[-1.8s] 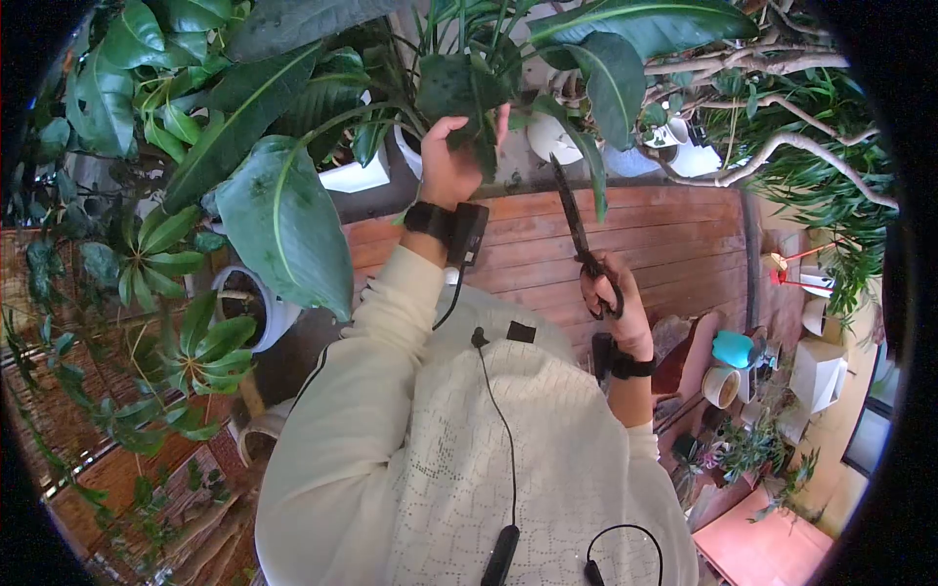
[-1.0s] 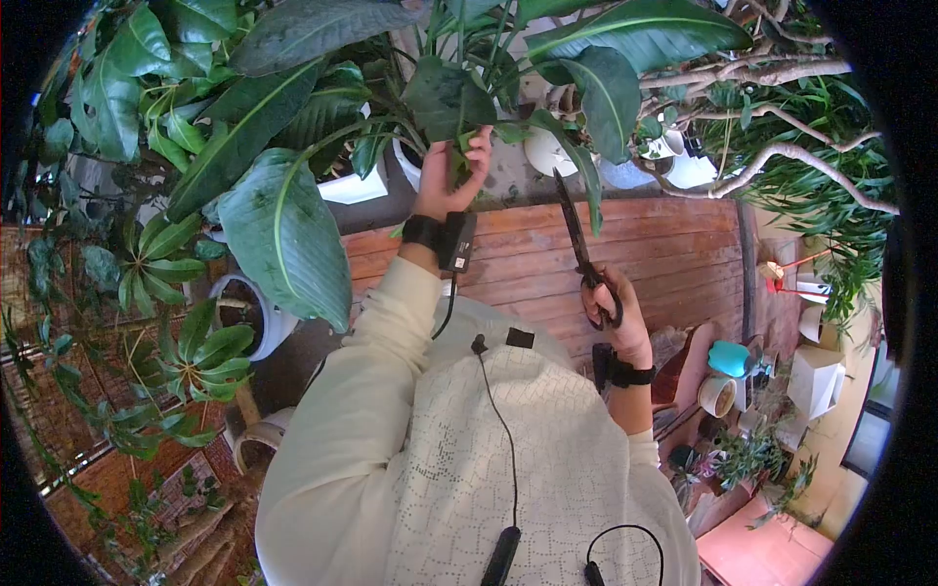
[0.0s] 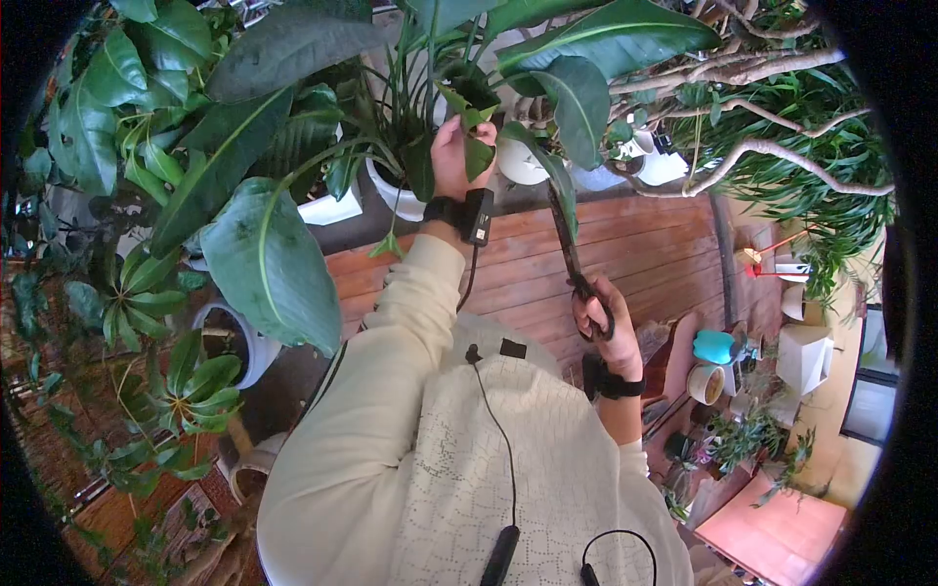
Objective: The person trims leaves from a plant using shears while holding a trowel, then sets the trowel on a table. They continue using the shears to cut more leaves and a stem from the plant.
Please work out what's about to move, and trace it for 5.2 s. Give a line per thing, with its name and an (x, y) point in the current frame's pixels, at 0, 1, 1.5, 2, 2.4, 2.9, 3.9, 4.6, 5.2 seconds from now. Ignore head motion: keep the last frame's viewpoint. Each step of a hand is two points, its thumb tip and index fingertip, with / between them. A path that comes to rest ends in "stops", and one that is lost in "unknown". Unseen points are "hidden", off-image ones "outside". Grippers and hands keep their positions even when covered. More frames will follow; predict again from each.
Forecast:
black shears: (576, 272) (574, 249) (559, 247) (559, 242) (555, 242) (550, 231) (551, 219) stops
split green plant leaf: (469, 111) (498, 132) (513, 136) stops
left hand: (456, 117)/(468, 104) (501, 120)/(489, 94) (514, 123)/(499, 99) stops
right hand: (594, 303)/(577, 287) (570, 277)/(568, 262) (549, 274)/(556, 253) (568, 263)/(549, 262) (564, 262)/(546, 264) (556, 249)/(540, 249) (561, 239)/(546, 248) (555, 241)/(545, 245) (545, 247)/(546, 247)

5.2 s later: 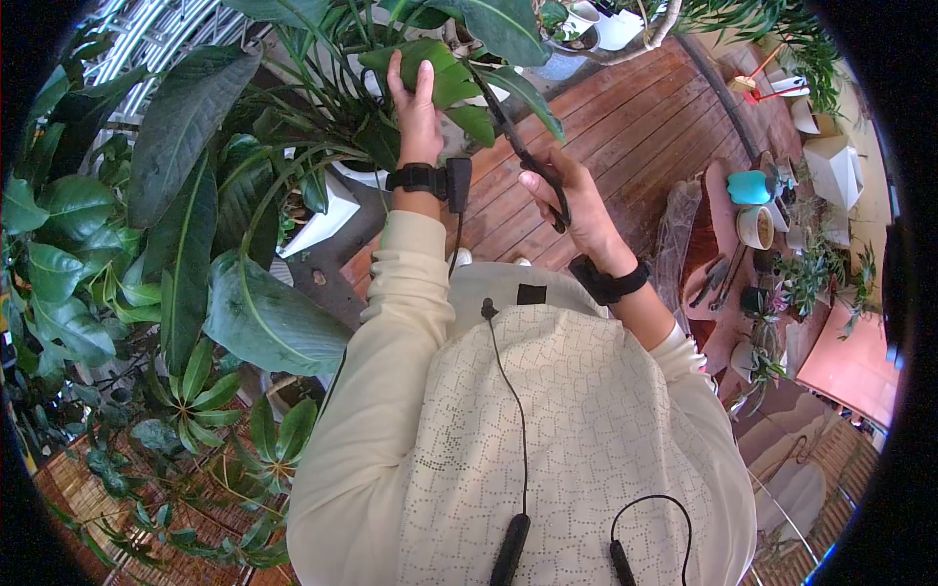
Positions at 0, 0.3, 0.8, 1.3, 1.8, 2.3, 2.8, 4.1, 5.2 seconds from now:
black shears: (517, 144) (535, 140) (523, 139) (515, 137) (515, 137) (512, 134) (509, 129) (500, 130) (504, 139)
split green plant leaf: (441, 78) (441, 79) (445, 85) (448, 91) (452, 91) (453, 89) (455, 87) (453, 89) (452, 97)
left hand: (426, 64)/(401, 52) (428, 66)/(399, 53) (432, 74)/(406, 58) (435, 81)/(413, 61) (437, 82)/(411, 62) unknown
right hand: (522, 173)/(525, 171) (534, 167)/(538, 164) (515, 173)/(531, 147) (507, 171)/(523, 142) (505, 172)/(528, 147) (505, 170)/(531, 148) (497, 167)/(526, 148) (485, 162)/(520, 149) (495, 170)/(512, 154)

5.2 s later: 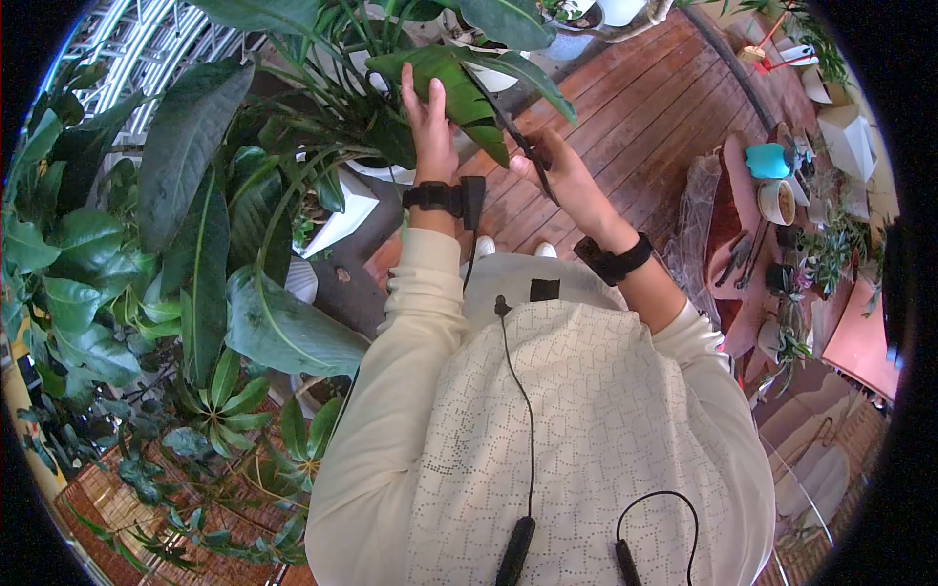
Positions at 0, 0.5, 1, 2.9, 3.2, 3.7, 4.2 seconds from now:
black shears: (511, 129) (505, 119) (500, 112) (602, 174) (596, 173) (591, 164) (599, 164)
split green plant leaf: (454, 89) (456, 89) (457, 88) (336, 119) (327, 131) (318, 137) (317, 138)
left hand: (442, 85)/(409, 65) (443, 86)/(413, 65) (443, 87)/(415, 66) (432, 133)/(401, 108) (316, 179)/(333, 130) (310, 193)/(324, 140) (307, 186)/(323, 135)
right hand: (505, 162)/(521, 143) (493, 143)/(512, 131) (486, 130)/(507, 119) (602, 180)/(608, 196) (598, 179)/(605, 195) (593, 169)/(602, 187) (599, 168)/(610, 183)

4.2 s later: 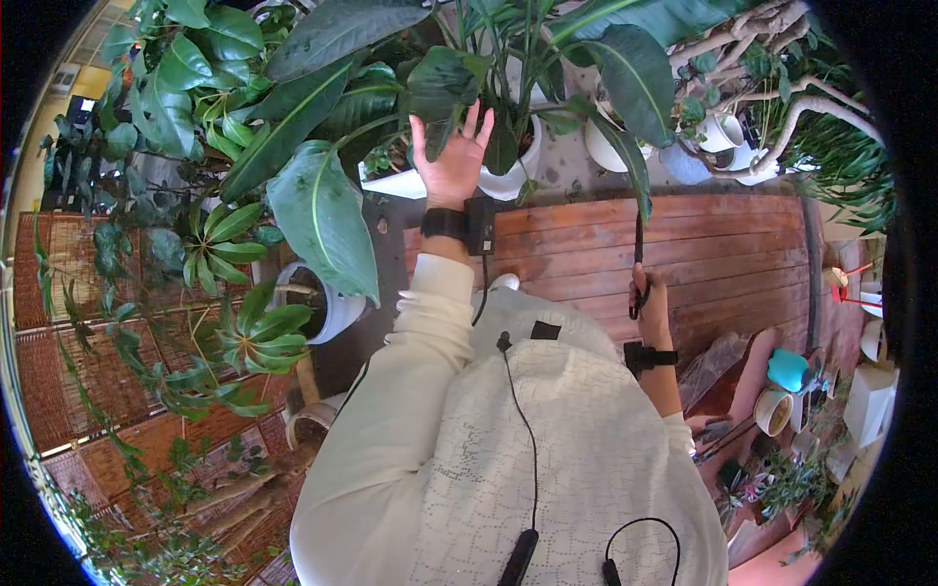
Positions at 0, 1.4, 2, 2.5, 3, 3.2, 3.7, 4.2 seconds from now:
black shears: (639, 261) (654, 281) (605, 209) (591, 180) (588, 178) (586, 179) (585, 184) (585, 187)
split green plant leaf: (441, 91) (561, 121) (565, 142) stops
left hand: (411, 117)/(447, 93) (551, 102)/(542, 81) (560, 129)/(550, 104) stops
right hand: (637, 264)/(638, 283) (652, 284)/(650, 308) (586, 236)/(613, 223) (565, 209)/(604, 208) (563, 198)/(598, 204) (561, 198)/(596, 206) (562, 199)/(591, 210) (569, 198)/(584, 212)

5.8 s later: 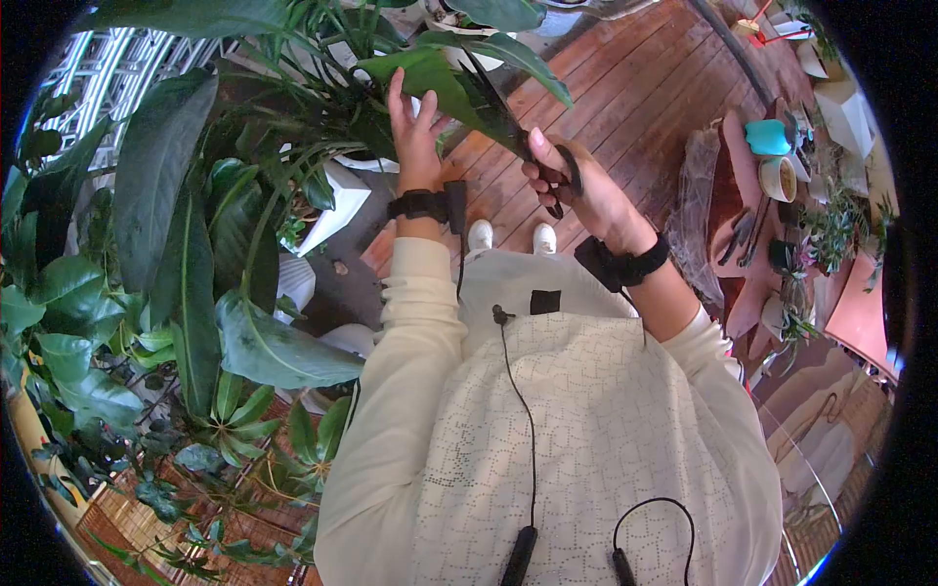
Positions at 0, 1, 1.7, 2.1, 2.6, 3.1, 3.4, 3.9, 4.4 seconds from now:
black shears: (517, 133) (480, 109) (477, 109) (486, 102) (555, 131) (585, 148) (584, 153) (568, 161) (586, 159)
split green plant leaf: (446, 88) (433, 83) (432, 83) (432, 83) (370, 116) (334, 118) (319, 141) (296, 159) (296, 170)
left hand: (435, 95)/(402, 72) (431, 97)/(401, 74) (434, 98)/(403, 73) (429, 97)/(400, 74) (351, 124)/(340, 108) (375, 125)/(350, 109) (336, 163)/(343, 135) (312, 240)/(332, 183) (324, 255)/(338, 200)
right hand: (534, 133)/(532, 162) (482, 107)/(489, 135) (470, 118)/(482, 130) (482, 110)/(494, 134) (560, 138)/(569, 162) (595, 153)/(592, 173) (593, 157)/(597, 176) (573, 159)/(575, 173) (590, 152)/(589, 169)

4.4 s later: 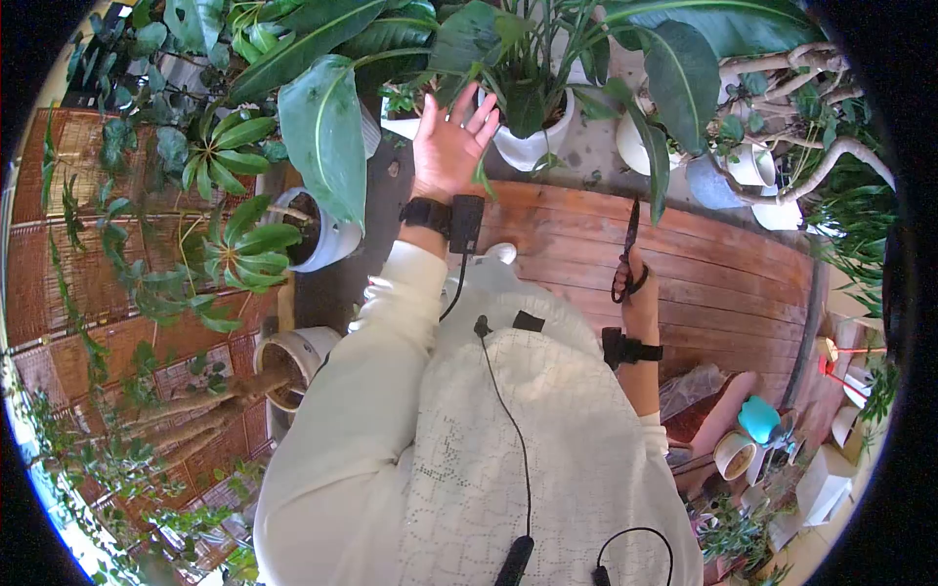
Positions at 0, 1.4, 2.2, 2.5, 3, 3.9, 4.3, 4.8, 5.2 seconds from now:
black shears: (629, 251) (592, 143) (617, 69) (614, 74) (625, 89) (669, 211) (667, 337) (613, 422) (579, 441)
split green plant leaf: (466, 44) (522, 57) (565, 53) (565, 52) (541, 55) (466, 33) stops
left hand: (423, 96)/(464, 88) (523, 125)/(521, 105) (554, 116)/(550, 98) (555, 113)/(548, 96) (544, 118)/(535, 103) (622, 190)/(631, 180) (580, 158)/(585, 159) (651, 162)/(639, 155) (643, 159)/(642, 158)
right hand: (636, 247)/(624, 260) (575, 169)/(607, 161) (603, 92)/(638, 108) (607, 89)/(635, 118) (610, 111)/(637, 131) (720, 248)/(650, 222) (686, 334)/(663, 340) (611, 431)/(592, 431) (589, 451)/(568, 444)

